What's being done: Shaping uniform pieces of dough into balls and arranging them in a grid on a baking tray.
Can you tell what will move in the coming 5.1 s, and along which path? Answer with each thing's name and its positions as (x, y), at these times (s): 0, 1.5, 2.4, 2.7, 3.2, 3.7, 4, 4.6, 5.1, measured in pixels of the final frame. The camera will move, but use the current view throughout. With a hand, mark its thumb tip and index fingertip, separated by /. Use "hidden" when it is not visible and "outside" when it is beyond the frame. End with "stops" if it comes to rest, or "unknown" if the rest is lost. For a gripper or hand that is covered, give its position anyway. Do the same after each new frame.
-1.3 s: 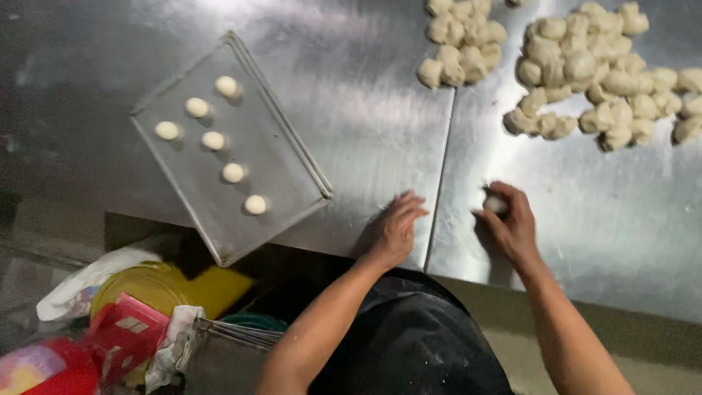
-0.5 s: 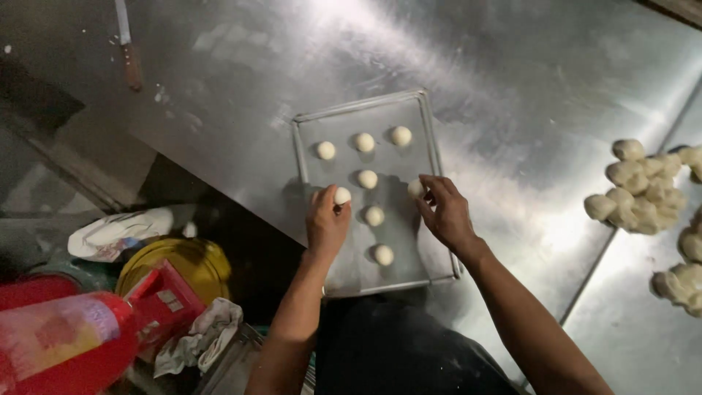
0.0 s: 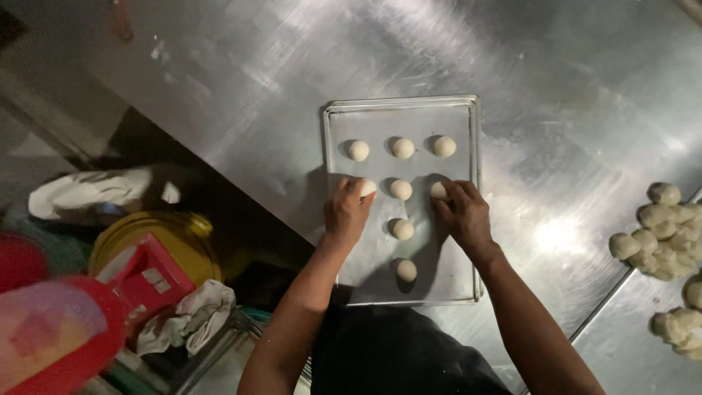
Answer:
metal baking tray: (403, 201) (386, 198) (402, 202) stops
dough ball: hidden hidden (620, 239) (578, 300) (553, 305) (514, 346) (516, 294) (541, 339) (520, 292)
dough ball: hidden hidden outside outside (658, 371) outside (647, 391) (619, 392) (641, 374)
left hand: (374, 195)/(365, 183) (327, 274)/(328, 286) (614, 254)/(627, 235) (572, 315)/(585, 308) (576, 321)/(573, 308) (524, 353)/(534, 345) (527, 296)/(534, 291) (552, 344)/(558, 338) (531, 295)/(540, 290)
right hand: (437, 201)/(443, 181) (497, 229)/(511, 210) outside outside (631, 353)/(645, 353) outside (631, 373)/(638, 372) (609, 381)/(616, 375) (628, 360)/(636, 356)

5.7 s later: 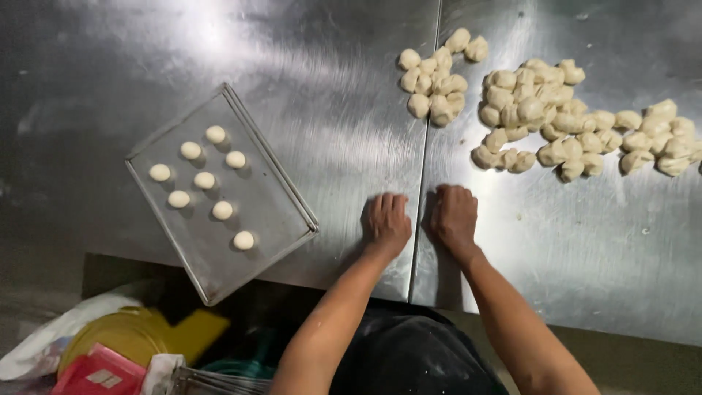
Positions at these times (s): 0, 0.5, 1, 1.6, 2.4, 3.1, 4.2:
metal baking tray: (220, 193) (220, 193) (220, 193) (220, 193) (220, 193) (220, 193) (210, 183)
dough ball: (388, 212) (338, 207) (410, 170) (352, 189) (311, 257) (189, 222) (195, 222)
dough ball: (453, 204) (504, 230) (474, 179) (494, 205) (470, 221) (243, 186) (252, 181)
left hand: (402, 213)/(405, 201) (354, 209)/(355, 197) (423, 165)/(428, 158) (366, 189)/(369, 178) (313, 253)/(306, 245) (195, 223)/(182, 219) (164, 215)/(144, 212)
right hand: (441, 200)/(440, 187) (489, 221)/(488, 212) (457, 169)/(459, 161) (478, 198)/(482, 189) (457, 226)/(468, 208) (220, 195)/(215, 178) (311, 167)/(311, 134)

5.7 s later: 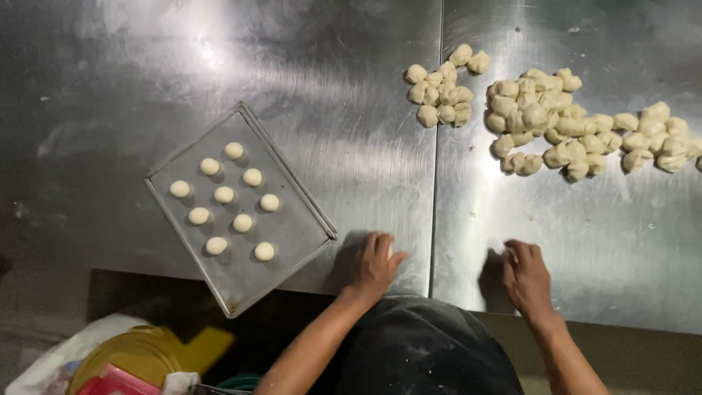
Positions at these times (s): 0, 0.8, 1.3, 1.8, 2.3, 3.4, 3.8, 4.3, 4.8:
dough ball: (386, 251) (427, 225) (367, 236) (426, 198) (352, 259) (359, 251) (400, 205) (366, 242) (423, 229)
dough ball: (516, 259) (484, 226) (531, 252) (478, 199) (531, 269) (528, 262) (474, 197) (523, 254) (466, 213)
left hand: (404, 255)/(392, 240) (439, 225)/(444, 213) (385, 229)/(380, 227) (438, 196)/(440, 187) (369, 256)/(369, 248) (373, 250)/(374, 239) (409, 205)/(412, 196) (382, 243)/(381, 233) (428, 235)/(437, 217)
right hand: (507, 255)/(508, 244) (460, 226)/(464, 220) (506, 249)/(510, 245) (456, 198)/(457, 194) (505, 265)/(509, 258) (503, 260)/(507, 249) (459, 194)/(461, 187) (512, 249)/(512, 243) (459, 209)/(469, 193)

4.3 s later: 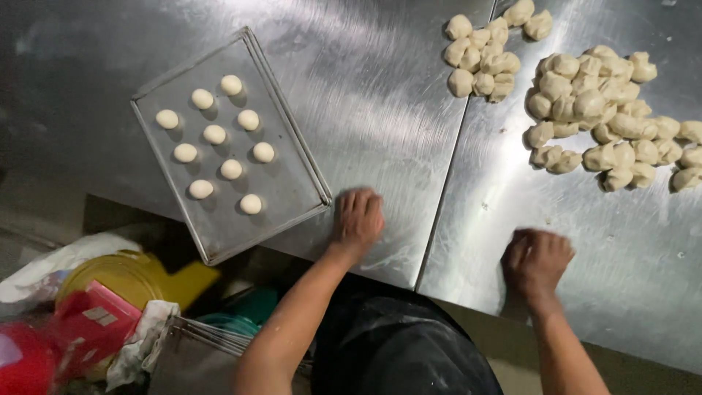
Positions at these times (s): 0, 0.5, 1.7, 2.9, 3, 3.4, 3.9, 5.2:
metal baking tray: (230, 146) (230, 146) (230, 146) (230, 146) (230, 146) (230, 146) (230, 146) (255, 150)
dough ball: (360, 208) (427, 204) (220, 216) (225, 210) stops
dough ball: (537, 250) (482, 195) (274, 183) (283, 173) stops
left hand: (379, 211)/(379, 200) (432, 211)/(446, 192) (217, 218)/(202, 211) (174, 91)/(145, 70) (180, 99)/(158, 76) (197, 167)/(169, 149) (207, 171)/(176, 150) (220, 236)/(213, 242)
right hand: (524, 239)/(526, 233) (473, 186)/(489, 169) (260, 197)/(255, 177) (198, 84)/(205, 40) (206, 89)/(211, 49) (221, 161)/(232, 118) (227, 158)/(232, 115) (326, 187)/(343, 178)

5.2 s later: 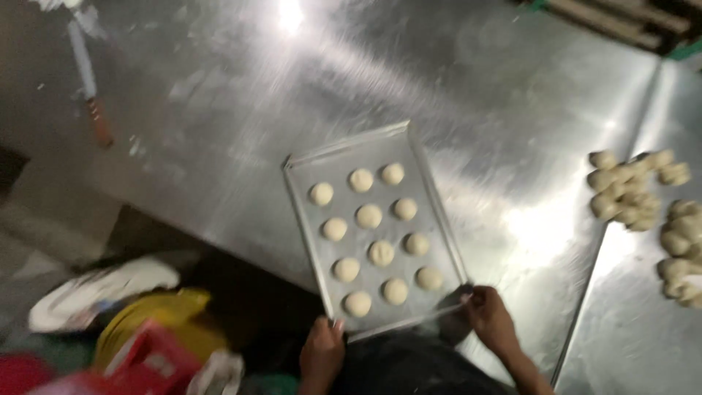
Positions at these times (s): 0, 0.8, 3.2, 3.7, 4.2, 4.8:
dough piece: hidden hidden outside outside outside (602, 380)
left hand: (340, 320)/(329, 323) (341, 317)/(333, 328) (436, 353)/(417, 354) (472, 361)/(457, 356) (546, 336)/(538, 321) (567, 348)/(558, 337)
right hand: (466, 298)/(477, 290) (468, 301)/(477, 300) outside outside outside (608, 381)/(604, 370)

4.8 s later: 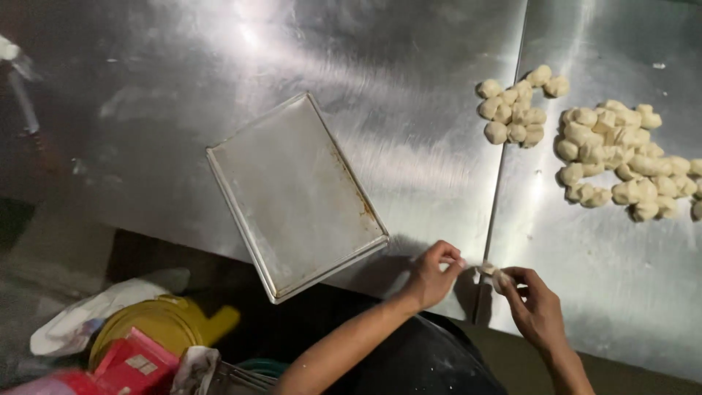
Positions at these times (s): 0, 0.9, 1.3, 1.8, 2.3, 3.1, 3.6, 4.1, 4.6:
dough piece: (501, 281) (562, 315) (557, 256) (537, 300) (559, 239) (582, 257) (529, 251) (562, 228) (556, 277)
dough piece: (486, 269) (415, 280) (432, 240) (429, 286) (442, 218) (423, 234) (459, 265) (454, 209) (422, 250)
left hand: (462, 258)/(455, 251) (426, 288)/(421, 282) (460, 243)/(452, 232) (446, 286)/(449, 278) (458, 219)/(462, 206) (436, 235)/(440, 222) (474, 266)/(478, 262) (463, 210)/(471, 199) (438, 255)/(444, 248)
right hand: (503, 279)/(505, 272) (558, 316)/(560, 307) (530, 246)/(542, 244) (517, 292)/(521, 286) (537, 229)/(545, 225) (563, 249)/(570, 241) (516, 245)/(517, 234) (547, 222)/(553, 208) (538, 271)/(544, 261)

